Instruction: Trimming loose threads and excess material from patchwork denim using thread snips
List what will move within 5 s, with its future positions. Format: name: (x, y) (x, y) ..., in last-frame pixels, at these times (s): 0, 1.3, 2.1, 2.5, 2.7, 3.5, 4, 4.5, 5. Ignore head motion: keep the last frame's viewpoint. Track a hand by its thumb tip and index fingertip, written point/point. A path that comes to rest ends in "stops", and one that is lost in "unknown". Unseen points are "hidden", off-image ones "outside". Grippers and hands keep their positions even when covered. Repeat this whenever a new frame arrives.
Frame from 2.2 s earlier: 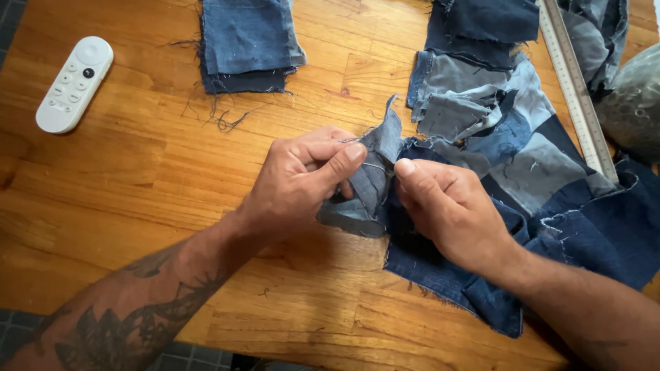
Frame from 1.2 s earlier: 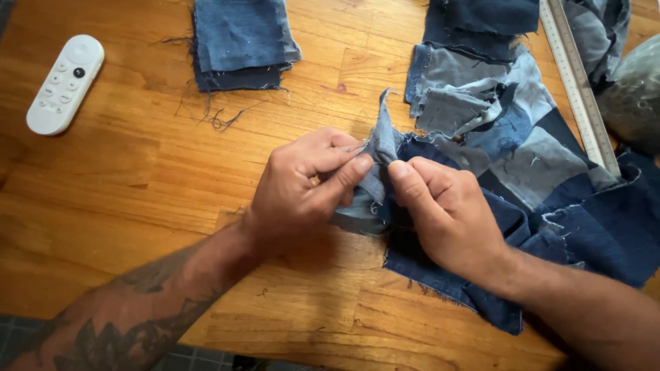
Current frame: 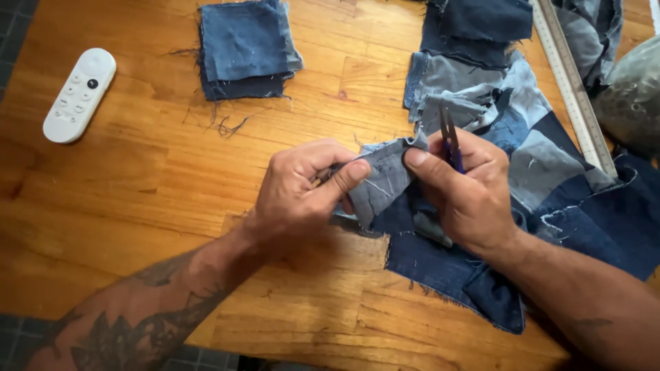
patchwork denim piece: (521, 206) (536, 210) (539, 210) (528, 196) (537, 192) (506, 247) (507, 258) (523, 274) (524, 280)
blue-handled thread snips: (451, 142) (431, 194) (444, 171) (426, 167) (433, 159) (440, 341) (390, 273) (456, 316) (460, 306)
left hand: (367, 167)/(366, 176) (373, 180)/(381, 184) (372, 176)/(369, 201) (315, 125)/(297, 114) (312, 112)/(282, 97) (266, 302)/(298, 319) (331, 286)/(325, 291) (382, 333)/(394, 320) outside/(417, 309)
right hand: (411, 153)/(424, 167) (399, 191)/(390, 157) (412, 156)/(403, 159) (413, 203)/(376, 176) (391, 189)/(386, 178) (447, 345)/(415, 297) (385, 271)/(357, 246) (415, 308)/(406, 294) (420, 297)/(415, 281)

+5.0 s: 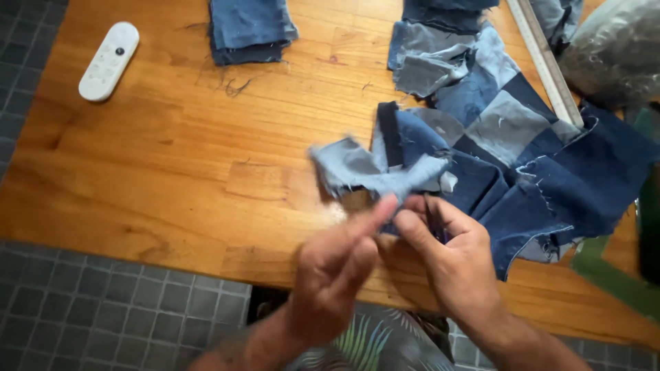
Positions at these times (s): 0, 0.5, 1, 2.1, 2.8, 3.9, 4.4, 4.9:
patchwork denim piece: (480, 180) (479, 183) (470, 182) (463, 155) (464, 159) (470, 164) stops
blue-handled thread snips: (435, 225) (433, 237) (434, 229) (415, 194) (419, 193) hidden hidden hidden
left hand: (371, 248)/(390, 205) (382, 226)/(380, 198) (381, 240)/(392, 203) (388, 220)/(418, 186) (387, 227)/(423, 185) (380, 230)/(417, 193) (378, 231)/(415, 195) (378, 236)/(420, 193)
right hand: (401, 217)/(398, 209) (397, 238)/(403, 236) (436, 247)/(431, 214) (421, 199)/(423, 176) (429, 197)/(436, 181) (419, 206)/(421, 191) (427, 209)/(420, 194) (438, 213)/(430, 194)

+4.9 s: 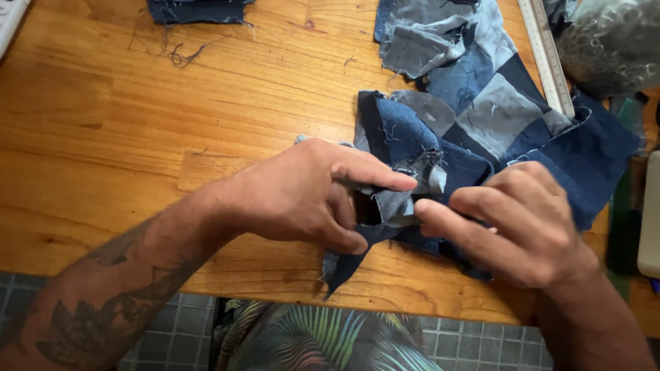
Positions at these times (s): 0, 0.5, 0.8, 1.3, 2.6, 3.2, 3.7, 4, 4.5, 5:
patchwork denim piece: (469, 170) (468, 170) (467, 170) (476, 166) (475, 193) (476, 199) (475, 200) (477, 201) (472, 199) (475, 205)
blue-handled thread snips: hidden hidden hidden (506, 194) (436, 282) (364, 265) (357, 250) (356, 241) stops
left hand: (361, 245)/(408, 196) (356, 245)/(407, 199) (356, 248)/(409, 200) (388, 212)/(405, 119) (351, 238)/(341, 270) (320, 240)/(366, 239) (319, 244)/(324, 274) (322, 246)/(353, 226) (328, 248)/(360, 250) (322, 255)/(356, 261)
right hand: (430, 224)/(423, 202) (422, 226)/(414, 208) (427, 221)/(411, 209) (506, 217)/(509, 168) (400, 290)/(409, 267) (387, 283)/(357, 280) (371, 274)/(358, 285) (371, 250)/(373, 297) (368, 252)/(375, 297) (369, 255)/(377, 302)

